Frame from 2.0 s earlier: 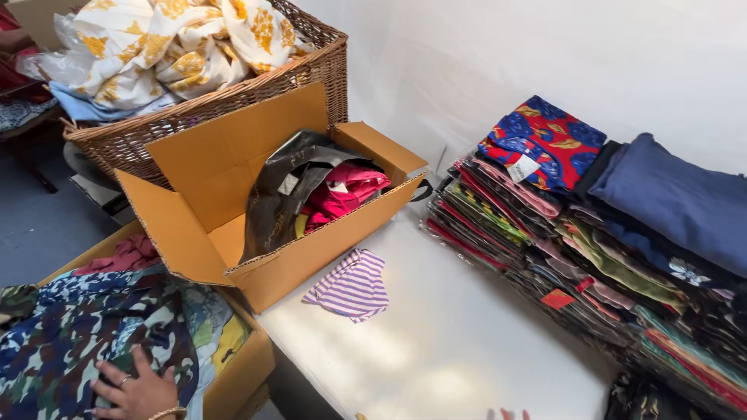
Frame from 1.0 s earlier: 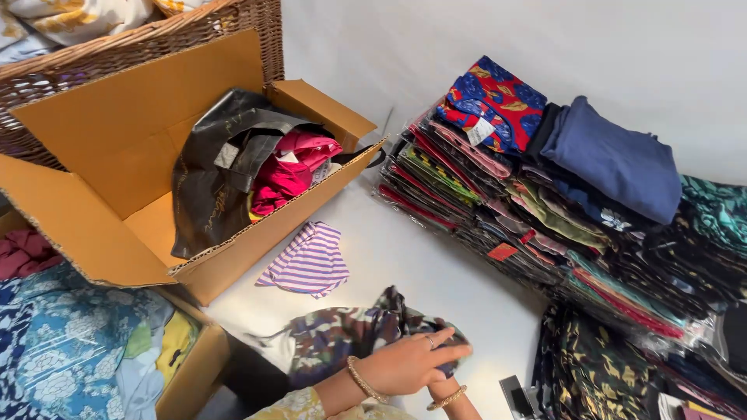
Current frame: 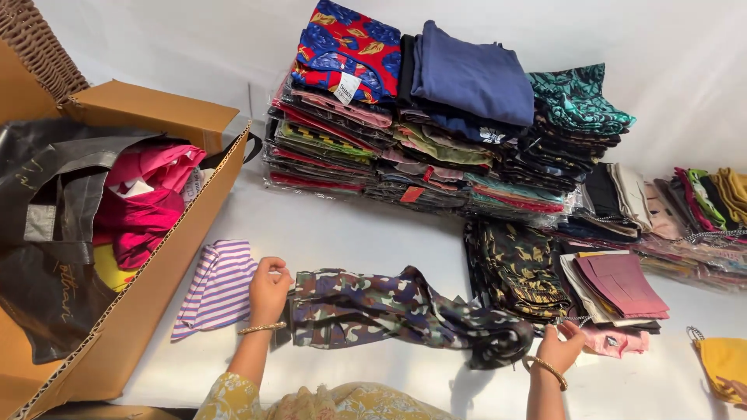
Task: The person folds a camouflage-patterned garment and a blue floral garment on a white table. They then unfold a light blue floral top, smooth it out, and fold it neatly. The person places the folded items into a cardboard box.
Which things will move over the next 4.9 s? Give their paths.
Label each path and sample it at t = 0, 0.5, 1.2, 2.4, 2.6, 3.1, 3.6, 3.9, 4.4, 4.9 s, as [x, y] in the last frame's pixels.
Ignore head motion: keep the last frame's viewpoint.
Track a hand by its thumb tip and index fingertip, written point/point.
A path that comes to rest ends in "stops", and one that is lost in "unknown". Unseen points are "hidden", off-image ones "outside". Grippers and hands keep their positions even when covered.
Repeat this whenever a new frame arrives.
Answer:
camouflage pants: [403, 309] [401, 309] [402, 313] [436, 335] [405, 312] [418, 328] [399, 313] [394, 331] [392, 319] [433, 324]
left hand: [290, 274]/[285, 267] [316, 333]/[334, 306] [361, 307]/[366, 275] [362, 322]/[368, 277] [360, 292]/[361, 262] [356, 289]/[353, 270] [330, 286]/[335, 262] [352, 304]/[363, 280] [341, 301]/[349, 279] [373, 282]/[353, 253]
right hand: [546, 319]/[556, 318] [391, 339]/[391, 315] [428, 286]/[427, 277] [502, 275]/[502, 266] [428, 257]/[431, 245] [370, 321]/[360, 297] [408, 326]/[408, 317] [388, 296]/[401, 277] [399, 263]/[398, 259] [388, 316]/[380, 293]

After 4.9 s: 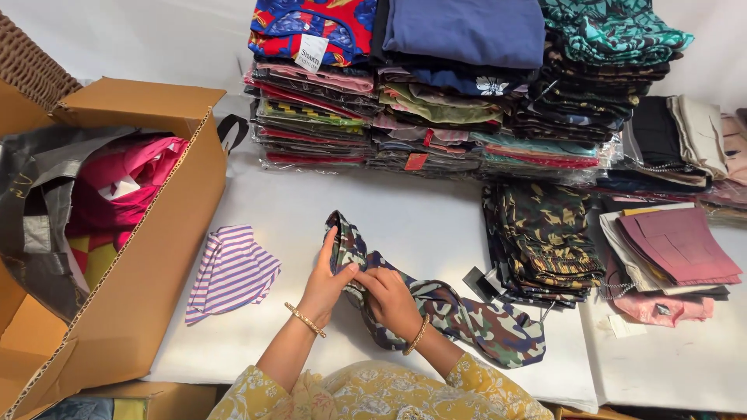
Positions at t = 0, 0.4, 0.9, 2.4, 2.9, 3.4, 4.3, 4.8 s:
camouflage pants: [420, 303] [369, 263] [365, 266] [409, 224] [376, 265] [374, 269] [384, 264] [334, 266]
navy blue floral garment: hidden hidden hidden hidden hidden hidden [147, 301] [122, 325]
left hand: [352, 264]/[333, 234] [274, 231]/[281, 215] [238, 208]/[246, 190] [249, 212]/[255, 196] [238, 267]/[247, 252] [303, 280]/[301, 259] [365, 297]/[384, 275] [338, 269]/[325, 255]
right hand: [374, 297]/[361, 274] [467, 291]/[463, 277] [419, 331]/[418, 313] [575, 267]/[573, 260] [515, 293]/[512, 288] [539, 242]/[550, 228] [564, 251]/[571, 253] [439, 250]/[435, 248]

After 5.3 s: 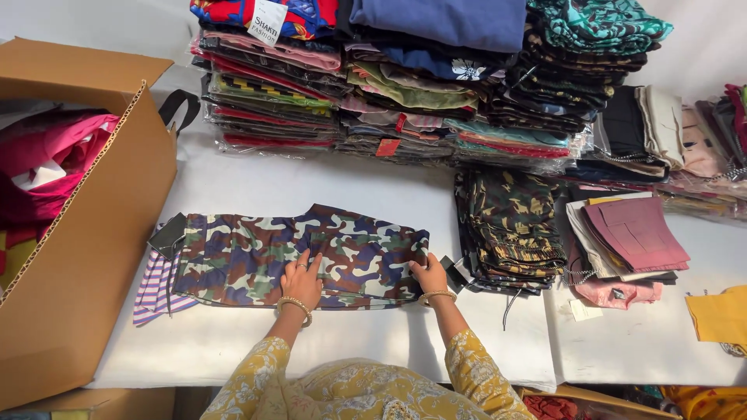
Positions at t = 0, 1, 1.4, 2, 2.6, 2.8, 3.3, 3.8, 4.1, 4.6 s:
camouflage pants: [315, 257] [316, 259] [310, 261] [310, 260] [363, 281] [419, 277] [581, 192] [522, 217] [518, 212] [526, 219]
left hand: [318, 284]/[320, 256] [281, 256]/[268, 240] [263, 274]/[258, 246] [268, 275]/[243, 263] [380, 350]/[392, 327] [368, 330]/[379, 314] [357, 316]/[362, 304] [355, 312]/[358, 302] [371, 308]/[374, 298] [480, 187]/[479, 173]
right hand: [412, 262]/[419, 263] [365, 271]/[361, 267] [375, 291]/[371, 291] [359, 293]/[354, 293] [376, 284]/[380, 273] [447, 267]/[445, 259] [598, 200]/[603, 194] [530, 243]/[537, 243] [529, 247]/[536, 242] [533, 256]/[536, 254]

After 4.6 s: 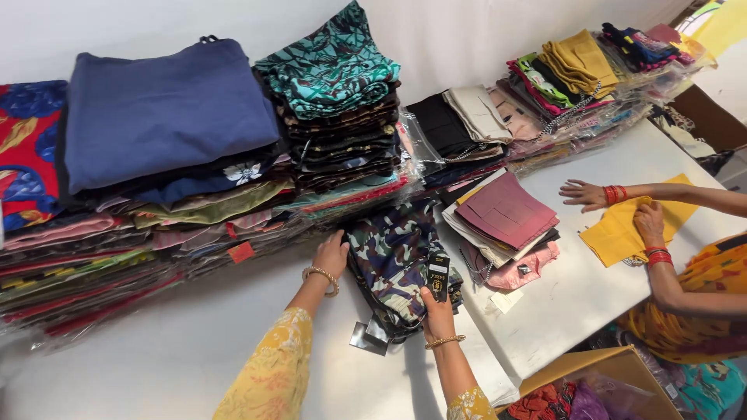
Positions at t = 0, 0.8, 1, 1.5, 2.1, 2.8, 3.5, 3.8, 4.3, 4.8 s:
camouflage pants: [397, 259] [399, 244] [388, 251] [401, 242] [364, 298] stops
left hand: [347, 246]/[341, 232] [405, 244]/[403, 224] [412, 253]/[413, 237] [389, 247]/[386, 220] outside/[242, 407] outside outside outside outside outside
right hand: [423, 288]/[426, 283] [452, 297]/[464, 291] [424, 274]/[427, 260] [411, 285]/[414, 267] [410, 301]/[412, 283] [283, 411]/[256, 392] outside outside outside [311, 269]/[296, 261]

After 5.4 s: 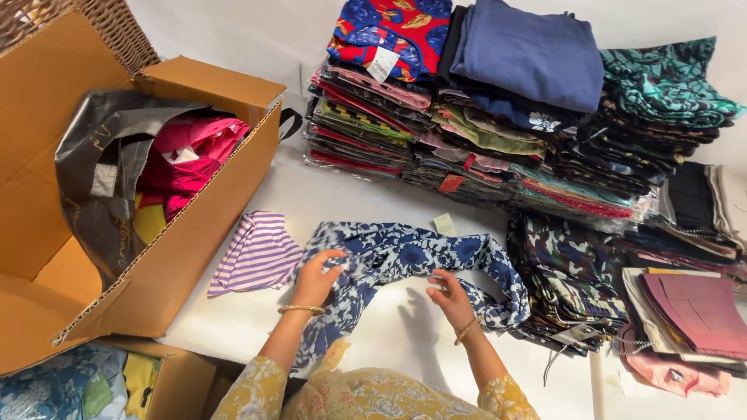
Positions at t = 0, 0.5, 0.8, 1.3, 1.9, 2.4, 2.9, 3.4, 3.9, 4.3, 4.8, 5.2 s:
navy blue floral garment: [403, 257] [387, 250] [389, 253] [389, 253] [380, 251] [374, 265] [359, 270] [396, 258] [389, 298] [305, 289] [444, 228] [394, 260]
open cardboard box with flaps: [128, 204] [128, 204] [113, 212] [121, 202] [165, 197] stops
left hand: [337, 270]/[340, 257] [267, 221]/[255, 187] [195, 215]/[180, 211] [121, 199]/[116, 201] [356, 340]/[375, 303] [356, 321]/[364, 317] [278, 259]/[288, 250] [448, 358]/[457, 297] [442, 375]/[451, 355] [220, 183]/[227, 168] [238, 235]/[241, 229] [247, 288]/[261, 268]
right hand: [430, 288]/[434, 272] [421, 314]/[421, 292] [424, 332]/[424, 307] [427, 339]/[426, 310] [439, 311]/[439, 279] [427, 355]/[429, 359] [412, 362]/[415, 330] [498, 336]/[486, 315] [409, 356]/[401, 323] [458, 315]/[458, 306] [618, 332]/[622, 312] [517, 352]/[523, 341]

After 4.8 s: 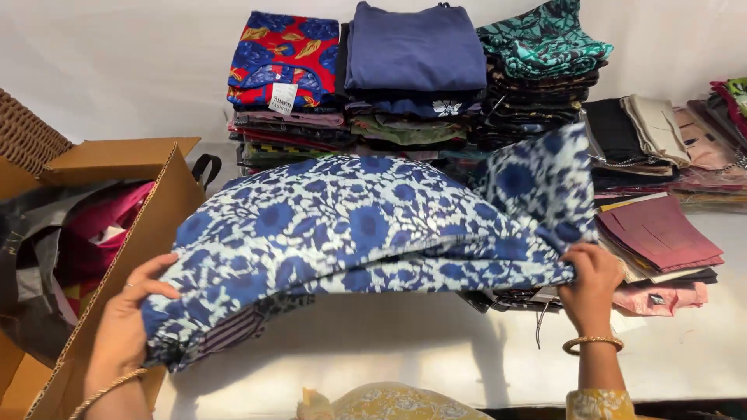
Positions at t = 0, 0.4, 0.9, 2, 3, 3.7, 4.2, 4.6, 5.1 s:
navy blue floral garment: [362, 233] [344, 274] [336, 287] [221, 399] outside stops
pale blue top: hidden hidden hidden outside outside outside [335, 313] [464, 205] [355, 288]
left hand: [173, 299]/[173, 292] [216, 344]/[225, 320] [257, 343]/[268, 310] [295, 383]/[281, 341] outside outside outside/[153, 410] [200, 401]/[189, 385] [268, 315]/[271, 294]
right hand: [569, 279]/[565, 259] [492, 326]/[495, 313] [438, 316]/[438, 303] [347, 366]/[331, 345] [370, 337]/[364, 329] [316, 412]/[280, 381] [383, 286]/[377, 275] [519, 175]/[518, 159] [434, 275]/[429, 259]

